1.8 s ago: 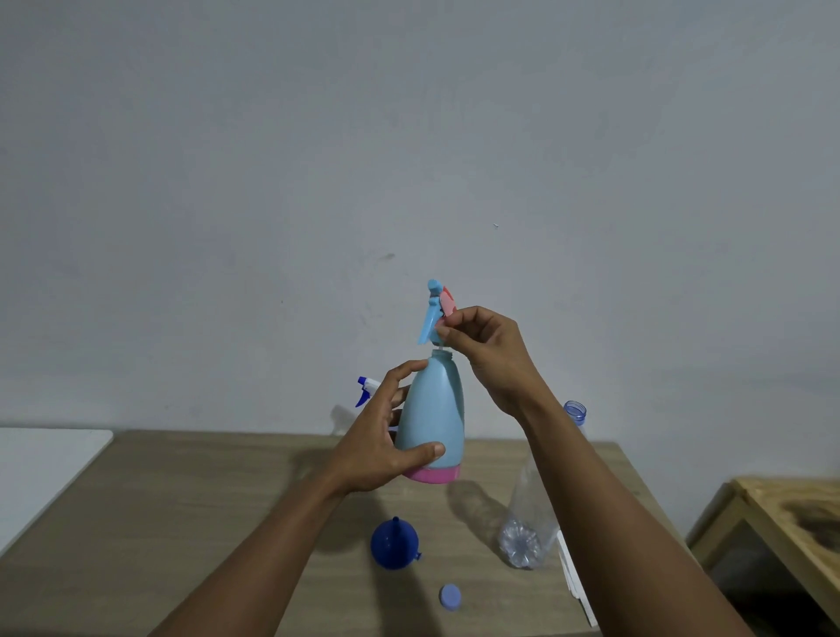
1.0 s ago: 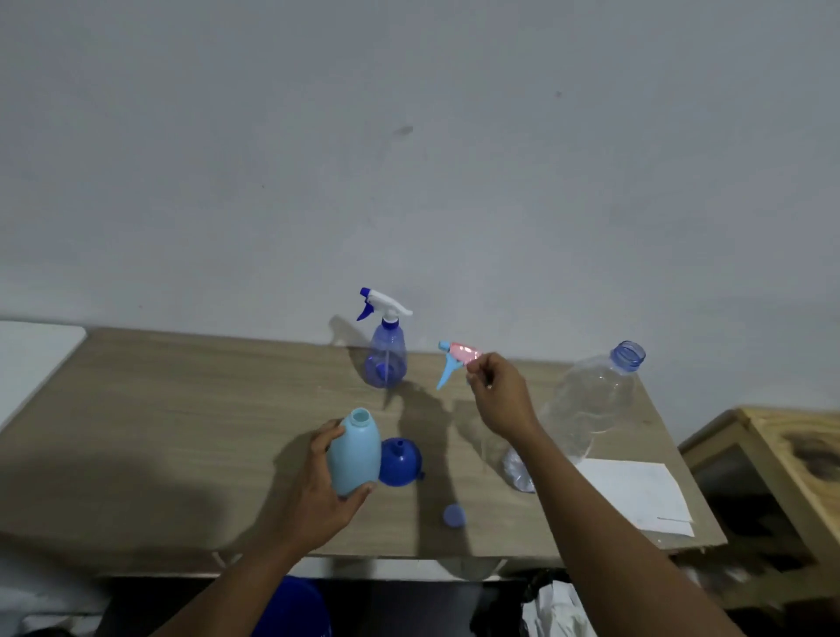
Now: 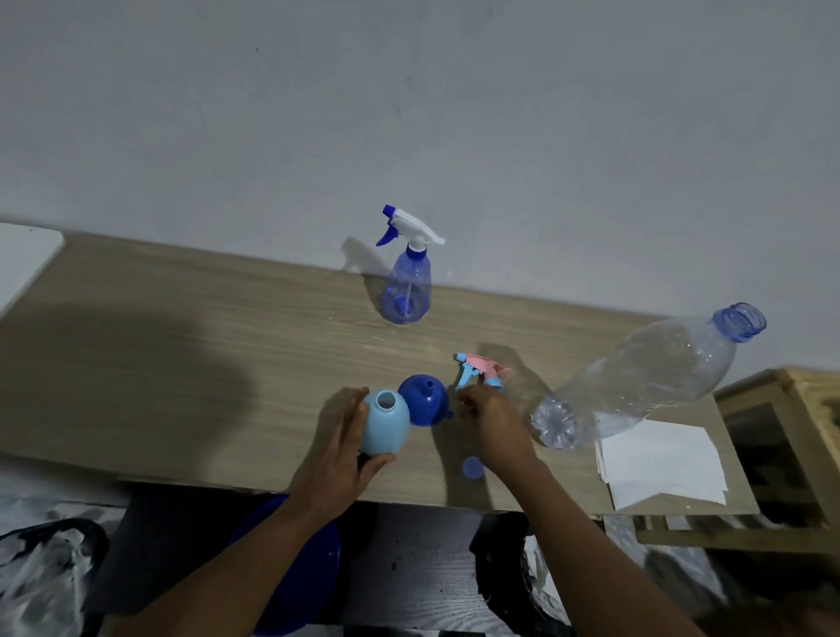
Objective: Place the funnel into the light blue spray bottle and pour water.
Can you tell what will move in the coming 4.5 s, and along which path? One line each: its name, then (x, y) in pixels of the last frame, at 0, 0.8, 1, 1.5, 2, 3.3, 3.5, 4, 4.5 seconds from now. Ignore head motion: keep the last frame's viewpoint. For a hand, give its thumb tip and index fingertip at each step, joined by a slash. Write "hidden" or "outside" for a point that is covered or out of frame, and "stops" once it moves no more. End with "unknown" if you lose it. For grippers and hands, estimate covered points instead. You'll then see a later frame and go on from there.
light blue spray bottle body: (385, 424) (391, 425) (396, 425) (395, 435) (396, 441) stops
blue funnel: (424, 399) (435, 388) (459, 357) (418, 386) (407, 389) stops
clear plastic water bottle: (643, 374) (643, 374) (643, 374) (643, 374) (643, 374) (585, 385) (607, 421) (652, 412) (652, 400)
left hand: (392, 456)/(367, 391) (394, 448)/(366, 395) (398, 451)/(371, 396) (399, 452)/(376, 400) (399, 461)/(355, 391) (429, 439)/(401, 374) (429, 437)/(399, 368) (428, 435)/(403, 376) (427, 437)/(403, 377)
right hand: (466, 419)/(456, 402) (471, 384)/(465, 395) (499, 370)/(488, 371) (462, 395)/(452, 392) (456, 391)/(445, 400) (556, 420)/(593, 313) (536, 441)/(536, 340) (532, 430)/(511, 339) (532, 422)/(507, 335)

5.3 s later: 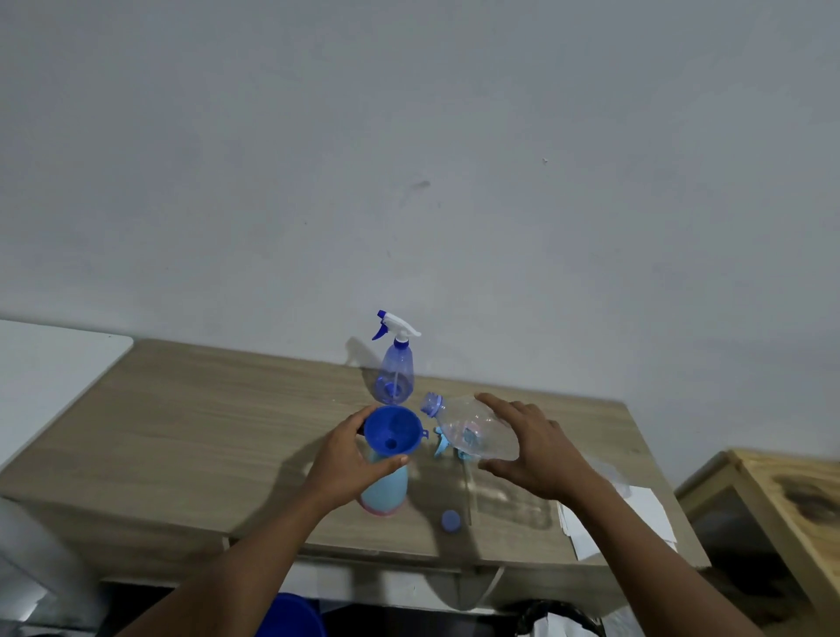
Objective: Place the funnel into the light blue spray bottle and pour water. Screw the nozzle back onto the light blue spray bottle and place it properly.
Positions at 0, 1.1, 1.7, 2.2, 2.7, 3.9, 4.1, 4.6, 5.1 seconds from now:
light blue spray bottle body: (385, 487) (385, 487) (385, 476) (371, 475) (368, 474) (395, 426) (418, 421) (460, 425) (478, 412)
pink and blue spray nozzle: (454, 443) (454, 443) (454, 443) (454, 443) (454, 443) (462, 315) (495, 258) (524, 213) (483, 285)
blue funnel: (392, 431) (391, 432) (403, 425) (421, 441) (404, 465) stops
clear plastic water bottle: (505, 440) (546, 439) stops
left hand: (409, 461)/(391, 412) (406, 463)/(384, 412) (395, 484)/(375, 435) (375, 485)/(367, 445) (375, 488)/(362, 443) (397, 416)/(377, 376) (410, 404)/(401, 368) (453, 410)/(446, 362) (468, 389)/(469, 346)
right hand: (479, 460)/(479, 389) (464, 433)/(459, 436) (434, 426)/(428, 434) (438, 456)/(429, 459) (420, 479)/(413, 481) (475, 327)/(469, 313) (497, 277)/(500, 259) (530, 242)/(529, 218) (504, 313)/(486, 296)

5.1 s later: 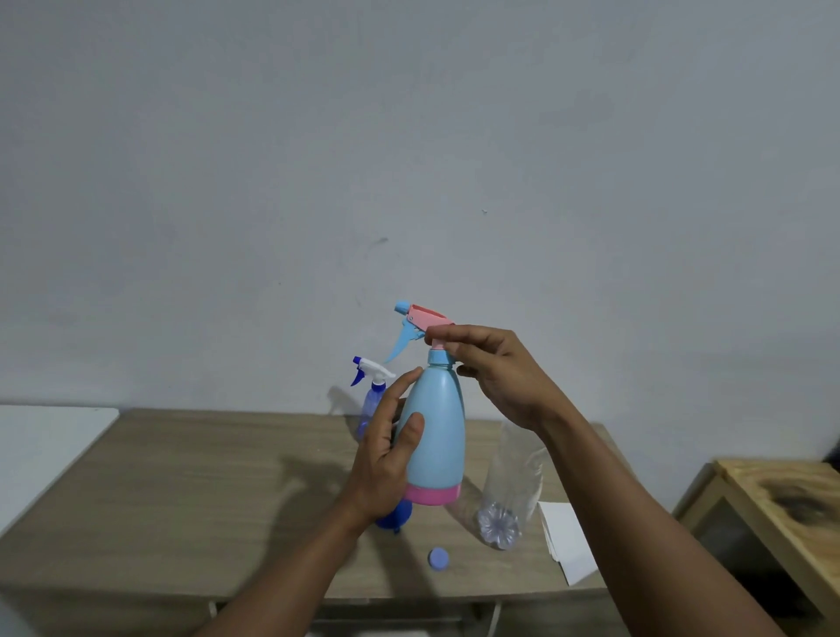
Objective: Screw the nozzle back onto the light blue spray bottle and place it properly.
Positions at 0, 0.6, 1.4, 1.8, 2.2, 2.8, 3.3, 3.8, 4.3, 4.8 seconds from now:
light blue spray bottle body: (434, 435) (437, 440) (429, 427) (422, 419) (424, 416) (458, 535) (490, 612) (434, 434) (416, 414) (419, 416)
pink and blue spray nozzle: (424, 322) (431, 322) (433, 312) (427, 312) (434, 317) (438, 438) (467, 495) (429, 375) (412, 372) (416, 375)
left hand: (420, 413)/(420, 376) (423, 414)/(423, 374) (420, 404)/(418, 362) (416, 400)/(412, 357) (420, 404)/(406, 370) (327, 515)/(299, 500) (335, 532)/(301, 509) (342, 525)/(311, 504) stops
right hand: (446, 344)/(429, 331) (443, 358)/(433, 337) (444, 348)/(436, 322) (434, 345)/(429, 315) (427, 334)/(455, 314) (425, 434)/(419, 450) (453, 486)/(458, 521) (423, 376)/(430, 385) (417, 381)/(414, 375) (425, 416)/(438, 390)

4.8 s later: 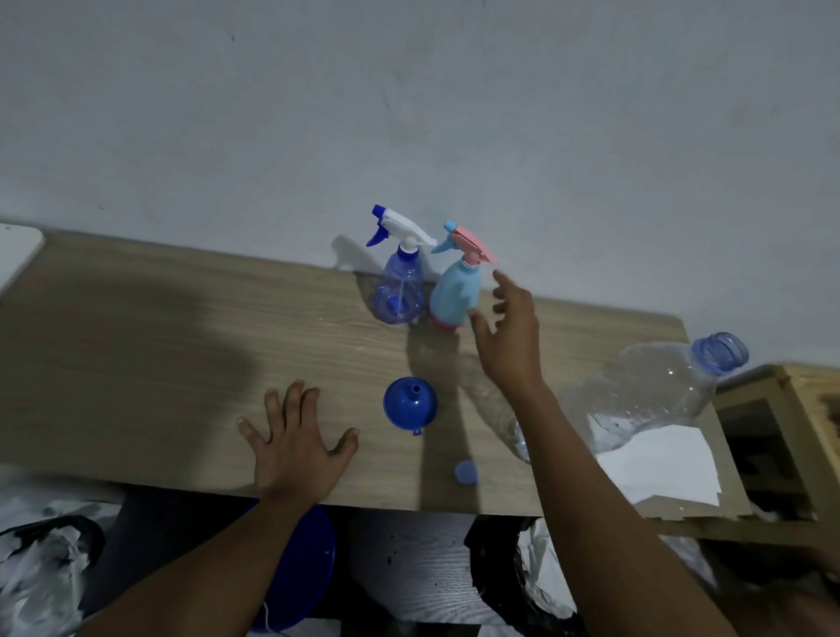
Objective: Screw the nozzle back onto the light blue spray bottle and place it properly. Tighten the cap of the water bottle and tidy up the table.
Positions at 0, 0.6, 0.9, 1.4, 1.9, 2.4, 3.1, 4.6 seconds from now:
clear plastic water bottle: (630, 397) (630, 397) (630, 397) (644, 435) (651, 443) (660, 450) (664, 460) (597, 407)
blue bottle cap: (466, 472) (473, 487) (578, 498) (789, 350) (746, 358) (754, 359) (745, 365) (658, 347)
left hand: (353, 428)/(314, 393) (400, 499)/(386, 465) (464, 524)/(453, 489) (675, 421)/(647, 346) (680, 408)/(654, 346) (686, 408)/(656, 348) (680, 411)/(647, 352) (452, 410)/(407, 375)
right hand: (475, 313)/(499, 276) (473, 499)/(468, 476) (568, 501)/(577, 479) (794, 364)/(783, 321) (733, 364)/(714, 336) (724, 364)/(729, 345) (717, 366)/(704, 337) (552, 460)/(589, 422)

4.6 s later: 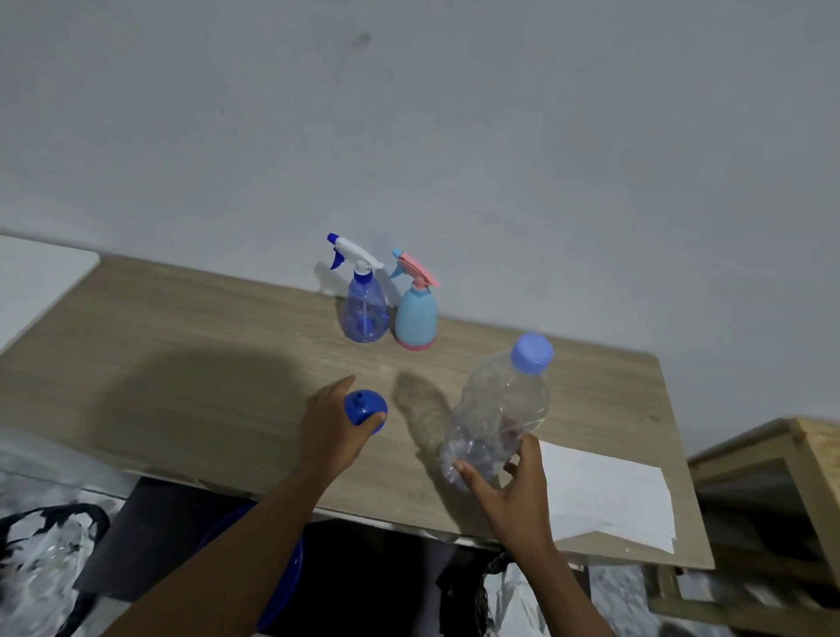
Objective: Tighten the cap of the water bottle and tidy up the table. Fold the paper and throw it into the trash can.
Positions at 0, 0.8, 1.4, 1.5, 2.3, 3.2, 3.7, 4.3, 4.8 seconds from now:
blue funnel: (366, 408) (463, 343) (463, 341) (463, 340) (456, 340) stops
clear plastic water bottle: (496, 414) (543, 301) (530, 283) (525, 280) (518, 287) stops
blue bottle cap: (532, 352) (596, 236) (565, 213) (558, 206) stops
white paper sheet: (608, 496) (608, 496) (608, 496) (608, 496) (608, 496) (613, 495) (609, 497) (612, 486) (632, 485)
left hand: (385, 416)/(352, 382) (458, 332)/(459, 321) (461, 330)/(460, 315) (463, 336)/(457, 311) (561, 537)/(553, 521) (570, 519)/(574, 523) (546, 521)/(555, 527) (569, 516)/(554, 491) (599, 496)/(583, 445)
right hand: (459, 466)/(494, 430) (505, 344)/(542, 322) (501, 329)/(544, 302) (502, 334)/(551, 302) (668, 546)/(676, 537) (617, 544)/(637, 518) (649, 540)/(644, 522) (685, 504)/(675, 502) (681, 501)/(674, 504)

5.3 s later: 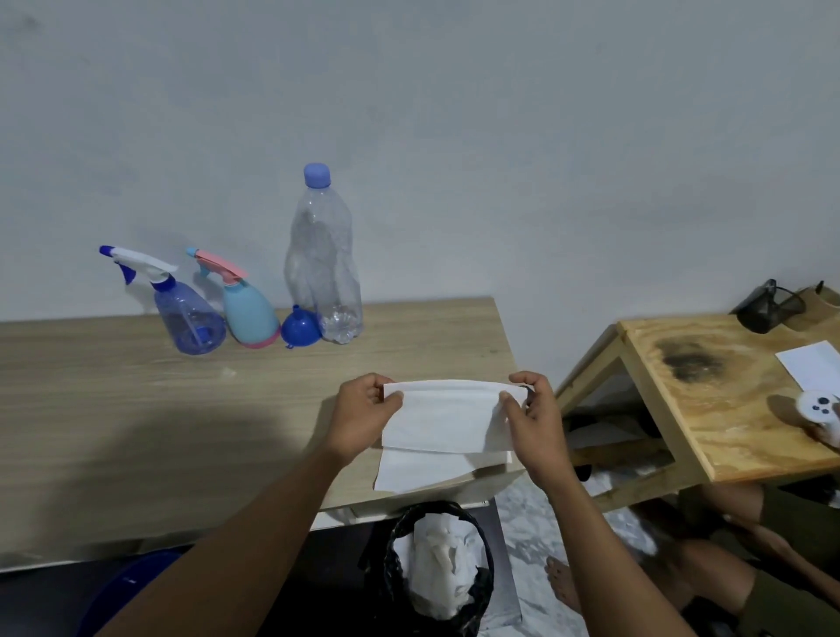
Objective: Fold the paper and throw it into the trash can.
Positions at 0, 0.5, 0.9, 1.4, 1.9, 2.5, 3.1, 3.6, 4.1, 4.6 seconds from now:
white paper sheet: (449, 415) (318, 433) (167, 435) (113, 418) (125, 411) (236, 410) (331, 387) (329, 438) (255, 468) (186, 411)
left hand: (398, 396)/(396, 393) (253, 442)/(255, 424) (73, 466)/(70, 436) (17, 449)/outside (74, 434)/(63, 412) (218, 432)/(197, 414) (317, 408)/(303, 381) (304, 471)/(298, 436) (213, 504)/(213, 460) (135, 435)/(142, 397)
right hand: (507, 393)/(509, 379) (357, 420)/(344, 414) (187, 418)/(177, 394) (118, 380)/(121, 358) (86, 410)/(95, 377) (213, 407)/(207, 375) (324, 387)/(330, 356) (316, 443)/(334, 406) (230, 480)/(259, 443) (155, 414)/(181, 378)

